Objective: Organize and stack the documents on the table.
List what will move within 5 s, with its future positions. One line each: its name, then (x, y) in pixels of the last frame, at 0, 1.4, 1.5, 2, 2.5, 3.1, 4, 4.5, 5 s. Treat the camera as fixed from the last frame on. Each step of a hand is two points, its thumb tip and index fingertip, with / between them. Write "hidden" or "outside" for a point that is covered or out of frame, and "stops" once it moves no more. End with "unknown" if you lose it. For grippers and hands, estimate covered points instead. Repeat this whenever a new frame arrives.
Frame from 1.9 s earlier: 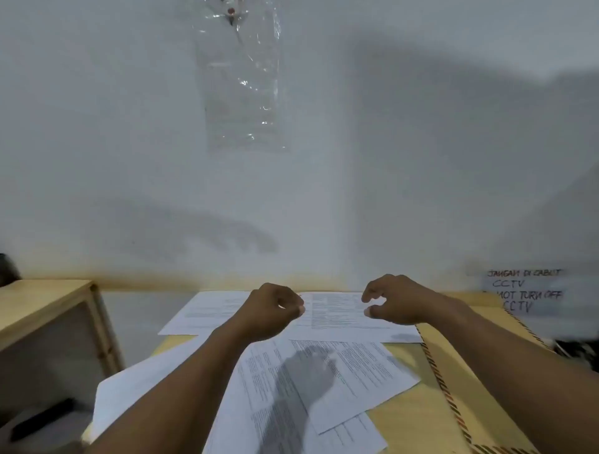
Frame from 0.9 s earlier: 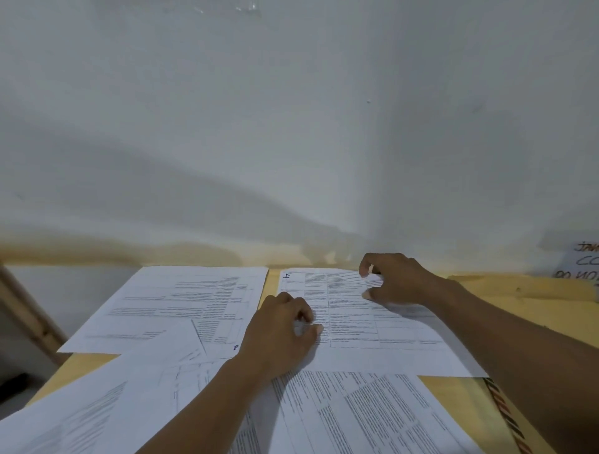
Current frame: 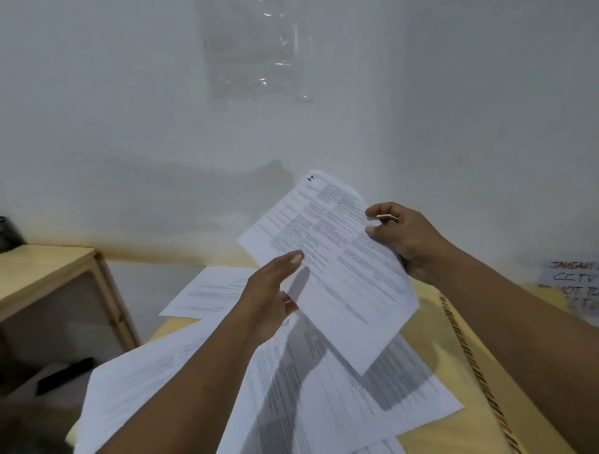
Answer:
white printed sheet marked 4: (329, 267) (311, 359) (308, 356) (329, 328) (310, 329) (298, 334) (232, 379) (277, 357) (239, 381)
white printed sheet marked 5: (370, 398) (383, 344) (378, 343) (374, 299) (364, 303) hidden hidden hidden hidden
white printed sheet: (276, 421) (276, 421) (276, 421) (276, 421) (276, 421) (276, 421) (353, 423) (380, 384) (337, 385)
left hand: (306, 262)/(306, 257) (266, 339)/(276, 324) (266, 336)/(275, 322) (298, 316)/(296, 301) (271, 309)/(259, 290) (256, 291)/(252, 280) (193, 348)/(201, 331) (233, 334)/(237, 310) (194, 356)/(197, 332)
right hand: (366, 232)/(364, 220) (370, 331)/(379, 301) (374, 323)/(382, 296) (364, 289)/(369, 264) (356, 286)/(357, 260) (329, 292)/(328, 274) (315, 369)/(320, 334) (320, 306)/(323, 277) (275, 320)/(283, 293)

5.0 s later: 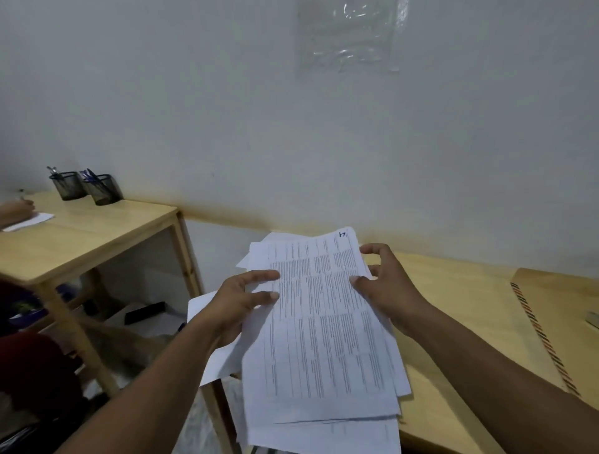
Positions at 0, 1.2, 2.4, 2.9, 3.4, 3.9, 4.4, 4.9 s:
white printed sheet marked 4: (318, 323) (283, 349) (314, 334) (319, 327) (240, 326) (260, 329) (298, 337) (313, 323)
white printed sheet: (318, 435) (367, 381) (394, 350) (368, 432) hidden hidden hidden hidden
white printed sheet: (213, 342) (213, 342) (213, 342) (213, 342) (317, 325) (337, 317) (368, 319) (377, 308)
left hand: (278, 298)/(280, 279) (246, 314)/(255, 295) (272, 298)/(279, 282) (276, 291)/(280, 275) (215, 301)/(220, 288) (233, 302)/(239, 289) (267, 298)/(271, 286) (281, 287)/(284, 272)
right hand: (353, 276)/(361, 254) (349, 315)/(375, 284) (372, 285)/(395, 244) (367, 258)/(364, 246) (319, 291)/(312, 278) (326, 326)/(335, 297) (370, 319)/(368, 291) (362, 268)/(367, 237)

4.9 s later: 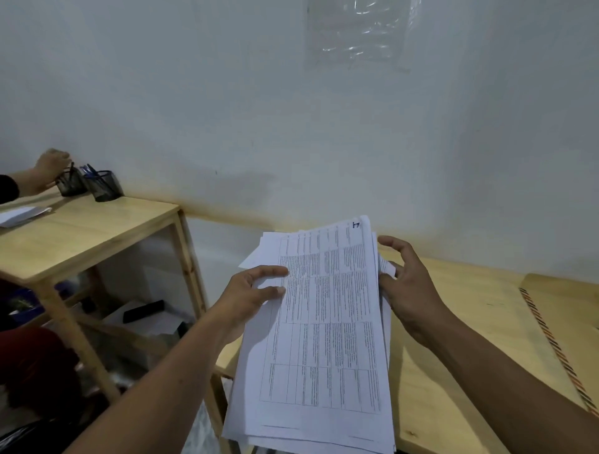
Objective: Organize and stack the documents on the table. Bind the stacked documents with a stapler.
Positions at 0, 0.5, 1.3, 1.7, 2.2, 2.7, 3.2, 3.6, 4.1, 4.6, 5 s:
white printed sheet marked 4: (318, 328) (322, 309) (266, 306) (292, 306) (313, 318) (348, 303) (406, 256) (456, 213) (450, 247) (456, 258) (463, 265)
white printed sheet: (255, 257) (284, 260) (331, 264) (364, 297) (396, 351) (415, 314) hidden hidden hidden hidden hidden
left hand: (285, 289)/(289, 274) (285, 273)/(288, 257) (229, 287)/(240, 274) (257, 286)/(269, 275) (279, 292)/(289, 281) (313, 280)/(315, 268) (367, 231)/(366, 216) (421, 180)/(422, 166) (401, 231)/(419, 219) (403, 208)/(382, 196) (420, 206)/(420, 206)
right hand: (370, 271)/(375, 240) (369, 284)/(374, 255) (336, 297)/(339, 277) (374, 296)/(388, 302) (391, 303)/(394, 286) (396, 257)/(399, 245) (464, 243)/(483, 222) (529, 199)/(512, 191) (505, 246)/(486, 241) (511, 257)/(500, 258) (544, 205)/(555, 175)

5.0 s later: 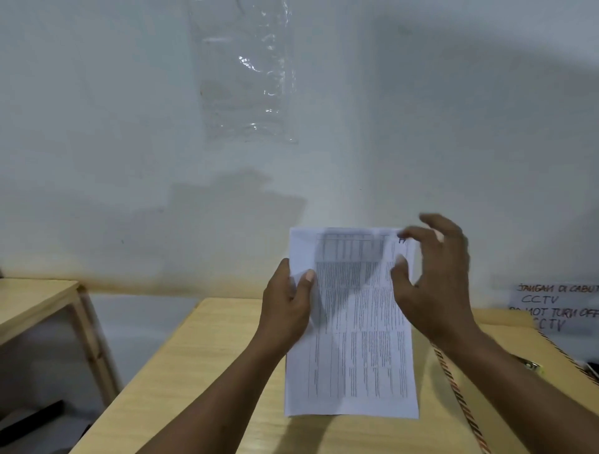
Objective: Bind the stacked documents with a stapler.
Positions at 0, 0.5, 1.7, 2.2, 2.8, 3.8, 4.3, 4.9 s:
white printed sheet marked 4: (352, 320) (356, 324) (358, 322) (392, 400) (401, 453) (412, 428) (407, 426) (402, 425)
grey and yellow stapler: (528, 365) (528, 365) (528, 365) (528, 365) (528, 365) (405, 288) (379, 291) (371, 295)
left hand: (308, 268)/(311, 267) (307, 261)/(313, 270) (306, 241)/(313, 242) (337, 307)/(340, 306) (350, 363)/(353, 360) (362, 333)/(365, 326) (359, 333)/(364, 325) (355, 332)/(360, 325)
right hand: (399, 261)/(400, 236) (320, 232)/(310, 224) (330, 216)/(315, 212) (358, 290)/(345, 288) (374, 356)/(367, 356) (398, 289)/(394, 289) (373, 291)/(367, 296) (365, 297)/(362, 299)

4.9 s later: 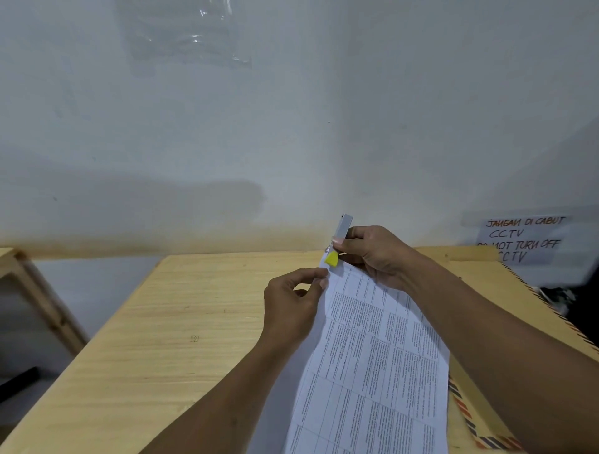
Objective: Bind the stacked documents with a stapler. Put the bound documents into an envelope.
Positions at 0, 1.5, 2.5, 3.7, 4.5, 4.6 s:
white printed sheet marked 4: (367, 370) (305, 345) (316, 346) stops
grey and yellow stapler: (338, 240) (306, 261) (315, 293) stops
brown envelope with striped border: (496, 332) (496, 332) (496, 332) (560, 345) (461, 335) (456, 335)
left hand: (323, 279)/(327, 271) (250, 287)/(253, 271) (284, 291)/(281, 278) (457, 338)/(460, 329) (422, 339)/(426, 336) (424, 343)/(424, 336)
right hand: (333, 243)/(330, 244) (310, 266)/(305, 258) (330, 289)/(332, 270) (500, 338)/(495, 327) (468, 337)/(453, 333) (469, 335)/(449, 333)

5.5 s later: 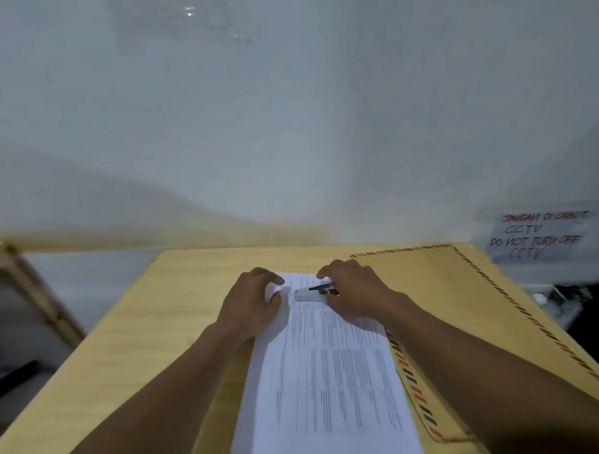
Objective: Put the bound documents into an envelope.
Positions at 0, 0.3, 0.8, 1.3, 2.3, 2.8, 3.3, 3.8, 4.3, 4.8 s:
white printed sheet marked 4: (323, 360) (323, 360) (323, 360) (322, 358) (309, 318) (395, 251) outside outside outside outside
grey and yellow stapler: (318, 292) (308, 266) (310, 258) stops
brown envelope with striped border: (463, 323) (463, 323) (463, 323) (463, 323) (463, 323) (463, 323) (433, 315) (442, 309) (445, 309) (451, 311)
left hand: (278, 292)/(282, 285) (273, 293)/(277, 291) (276, 293)/(275, 285) (282, 313)/(279, 310) (258, 276)/(278, 260) (324, 257)/(324, 231) (476, 414)/(498, 432) (487, 441)/(482, 442) outside/(497, 395) outside/(526, 416)
right hand: (322, 292)/(318, 274) (312, 268)/(307, 259) (316, 259)/(318, 247) (349, 313)/(356, 305) (343, 295)/(348, 291) (453, 274)/(447, 258) outside outside outside outside

